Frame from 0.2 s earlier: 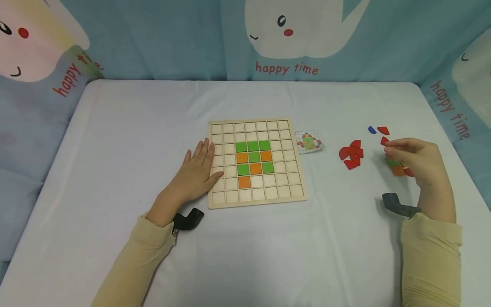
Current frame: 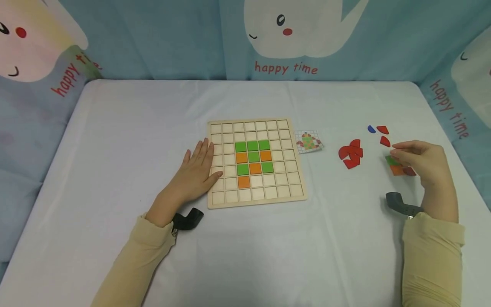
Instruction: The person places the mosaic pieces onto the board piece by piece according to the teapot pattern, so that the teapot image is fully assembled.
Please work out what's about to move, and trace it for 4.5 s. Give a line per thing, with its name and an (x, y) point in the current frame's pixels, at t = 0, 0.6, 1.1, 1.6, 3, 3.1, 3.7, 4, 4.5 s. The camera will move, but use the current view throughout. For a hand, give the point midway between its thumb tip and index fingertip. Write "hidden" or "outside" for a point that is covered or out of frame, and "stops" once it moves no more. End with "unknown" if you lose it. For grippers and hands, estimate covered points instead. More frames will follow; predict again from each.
green square tile: (391, 160) (391, 160) (387, 160) (379, 159) (333, 153) (327, 155) (287, 174) (272, 178) (259, 179)
right hand: (388, 148) (394, 158) (387, 158) (377, 157) (331, 154) (323, 156) (284, 175) (269, 179) (255, 179)

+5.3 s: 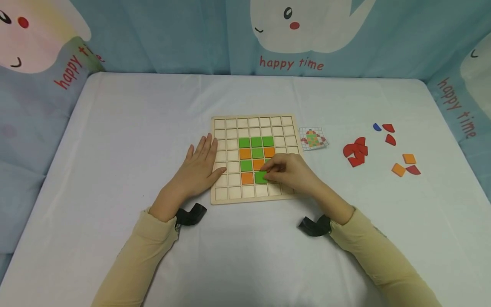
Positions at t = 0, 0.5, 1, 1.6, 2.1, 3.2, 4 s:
right hand: (258, 175) (259, 175) (260, 175) (278, 171) (318, 162) (387, 158) (399, 165)

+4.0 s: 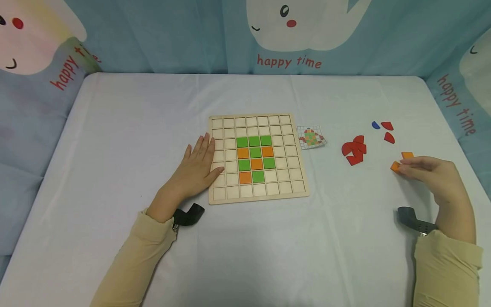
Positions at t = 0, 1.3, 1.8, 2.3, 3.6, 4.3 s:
orange square tile: (397, 167) (397, 168) (393, 166) (379, 159) (299, 170) (277, 171)
right hand: (398, 163) (399, 170) (395, 167) (380, 159) (297, 169) (274, 171)

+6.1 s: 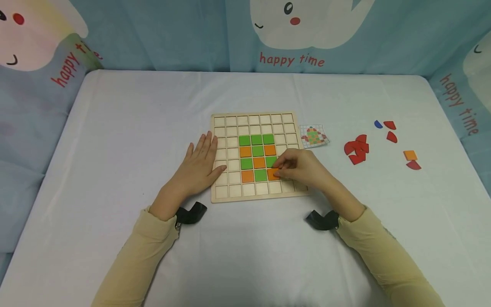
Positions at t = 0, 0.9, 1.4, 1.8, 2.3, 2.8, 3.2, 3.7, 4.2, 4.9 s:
blue semicircle tile: (378, 125) (378, 125) (378, 125) (378, 125) (378, 125) (378, 125) (378, 125) (378, 124) (382, 119) (369, 105)
right hand: (271, 172) (308, 142) (359, 125) (378, 116) (383, 117) (379, 121) (376, 124) (378, 123) (383, 118) (370, 102)

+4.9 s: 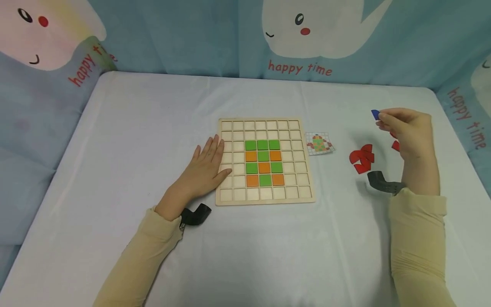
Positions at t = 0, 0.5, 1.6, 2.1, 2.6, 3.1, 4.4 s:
blue semicircle tile: (376, 114) (341, 109) (282, 111) (266, 119) (261, 126) stops
right hand: (377, 112) (343, 107) (282, 108) (264, 117) (259, 123) (258, 124) (299, 125)

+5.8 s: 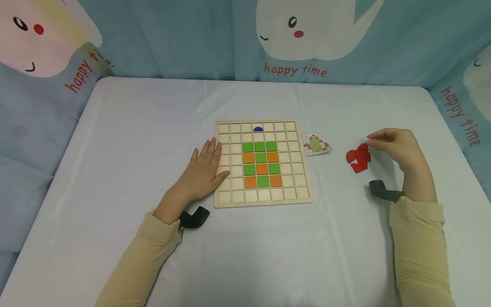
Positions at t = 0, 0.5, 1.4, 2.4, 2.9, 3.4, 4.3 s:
red quarter-circle tile: (363, 148) (363, 147) (364, 147) (364, 134) (344, 128) (326, 124) (279, 123)
right hand: (367, 137) (364, 144) (363, 146) (365, 131) (346, 124) (328, 119) (280, 119)

